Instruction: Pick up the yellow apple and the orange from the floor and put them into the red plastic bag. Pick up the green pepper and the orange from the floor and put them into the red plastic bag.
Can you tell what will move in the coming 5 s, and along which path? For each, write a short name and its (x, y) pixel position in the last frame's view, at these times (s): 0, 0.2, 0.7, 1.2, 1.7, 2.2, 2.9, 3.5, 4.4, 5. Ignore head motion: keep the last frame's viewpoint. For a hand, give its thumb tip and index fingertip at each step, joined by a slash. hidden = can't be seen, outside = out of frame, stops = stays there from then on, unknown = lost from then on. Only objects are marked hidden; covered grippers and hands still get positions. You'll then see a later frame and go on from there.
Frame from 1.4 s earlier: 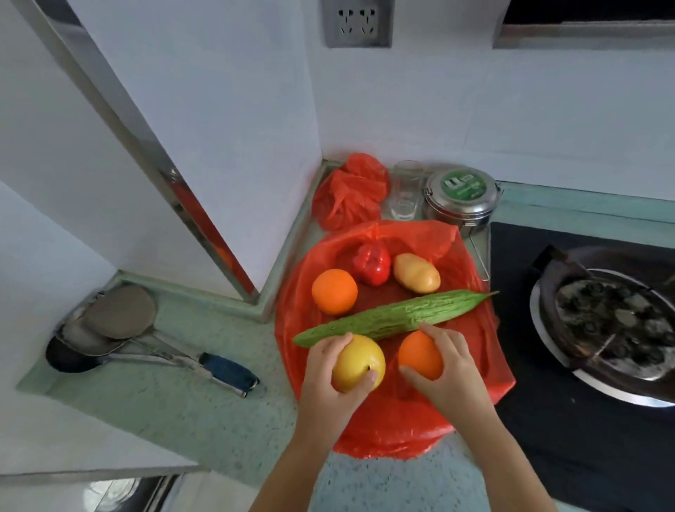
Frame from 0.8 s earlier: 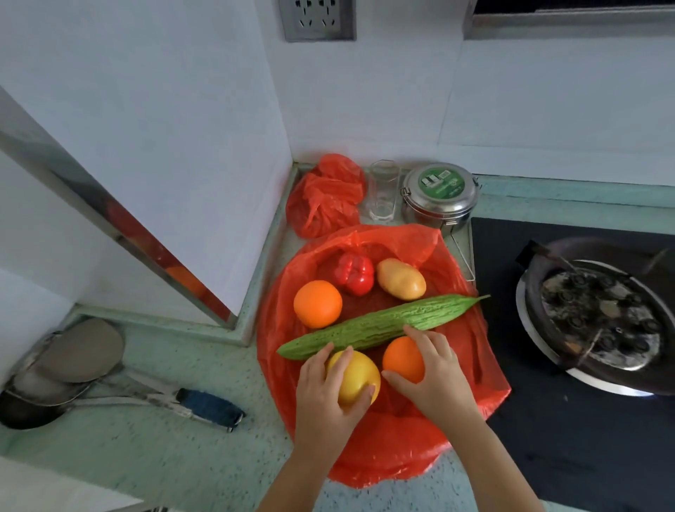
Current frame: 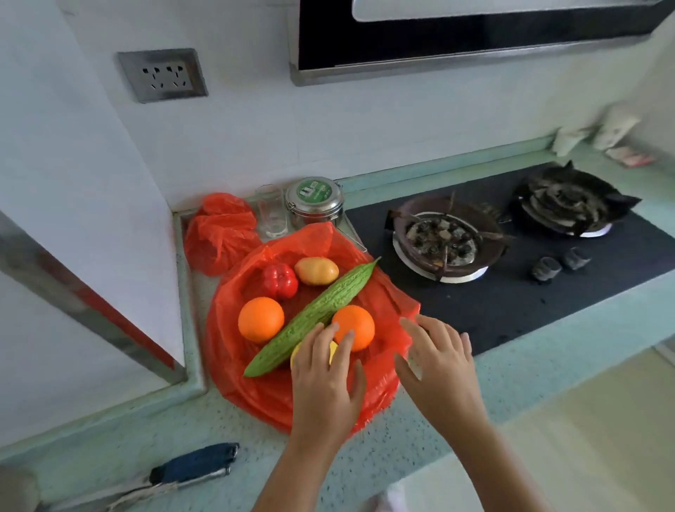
left hand: (356, 359)/(351, 333) (404, 374)/(403, 345) outside/(669, 418) outside unknown
right hand: (394, 356)/(402, 322) (443, 383)/(453, 347) outside outside unknown

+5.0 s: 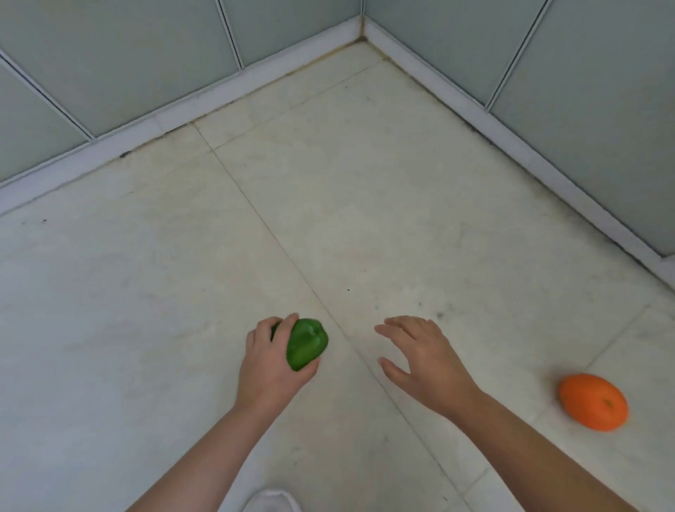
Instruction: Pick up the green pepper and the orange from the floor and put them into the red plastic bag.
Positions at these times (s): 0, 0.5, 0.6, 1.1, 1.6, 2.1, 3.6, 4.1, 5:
orange: (593, 401) (593, 401) (593, 401) (581, 416) (492, 362) (473, 294) hidden hidden hidden
green bell pepper: (303, 342) (422, 351) (431, 351) (435, 363) (384, 349) (304, 338) hidden hidden hidden
left hand: (317, 361)/(296, 317) (437, 370)/(427, 314) (446, 372)/(436, 316) (453, 383)/(441, 326) (402, 366)/(386, 309) (330, 363)/(292, 289) unknown
right hand: (381, 358)/(379, 333) (525, 390)/(538, 360) (546, 403)/(563, 374) (559, 421)/(578, 388) (472, 373)/(482, 335) (435, 323)/(446, 248) unknown

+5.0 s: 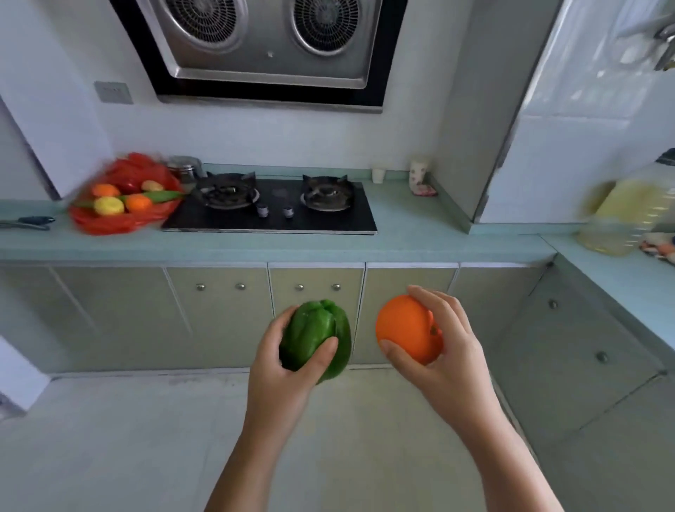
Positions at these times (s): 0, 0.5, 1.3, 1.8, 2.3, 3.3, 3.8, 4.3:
orange: (409, 329) (149, 268) (81, 197) (75, 179) (91, 173) (158, 189) (154, 193) (151, 192)
green bell pepper: (315, 339) (89, 311) (19, 218) (20, 188) (42, 178) (134, 183) stops
left hand: (335, 347)/(307, 304) (98, 309)/(90, 289) (32, 216)/(10, 207) (34, 191)/(15, 177) (46, 176)/(47, 171) (136, 195)/(137, 174) (136, 182)/(137, 174) (135, 183)/(137, 176)
right hand: (378, 347)/(401, 289) (127, 288)/(143, 240) (68, 209)/(73, 182) (62, 187)/(73, 164) (80, 180)/(96, 162) (147, 189)/(165, 182) (143, 192)/(160, 184) (141, 190)/(158, 184)

